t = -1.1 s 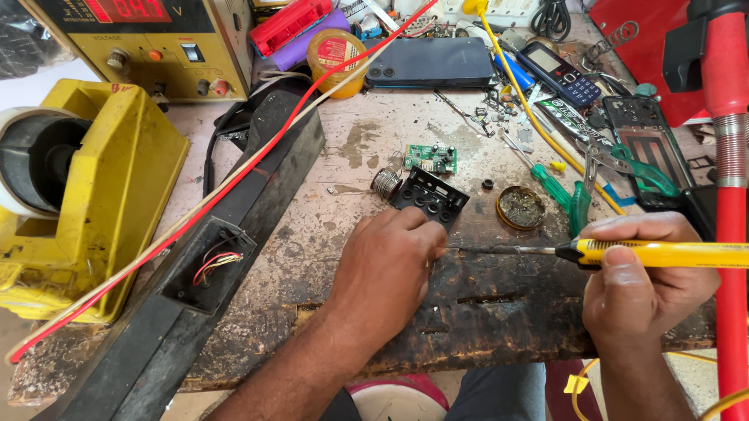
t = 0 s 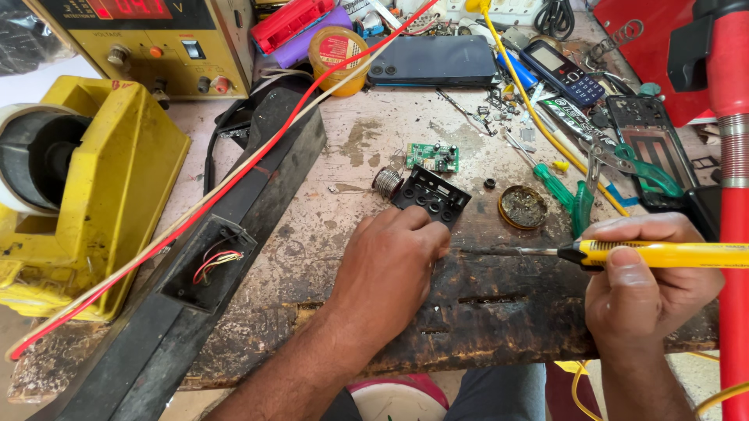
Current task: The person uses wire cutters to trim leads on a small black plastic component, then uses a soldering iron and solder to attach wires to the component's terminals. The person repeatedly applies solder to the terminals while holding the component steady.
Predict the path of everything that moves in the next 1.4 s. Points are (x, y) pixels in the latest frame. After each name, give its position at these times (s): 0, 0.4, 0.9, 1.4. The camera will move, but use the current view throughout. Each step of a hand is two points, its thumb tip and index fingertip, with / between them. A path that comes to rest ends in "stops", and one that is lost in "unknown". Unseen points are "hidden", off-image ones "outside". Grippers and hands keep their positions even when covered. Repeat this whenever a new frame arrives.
yellow soldering iron: (600, 253) (599, 253) (599, 251) (589, 240)
right hand: (626, 248)/(612, 241) (626, 250)/(614, 243) (628, 244)/(609, 238) (612, 230)/(600, 221)

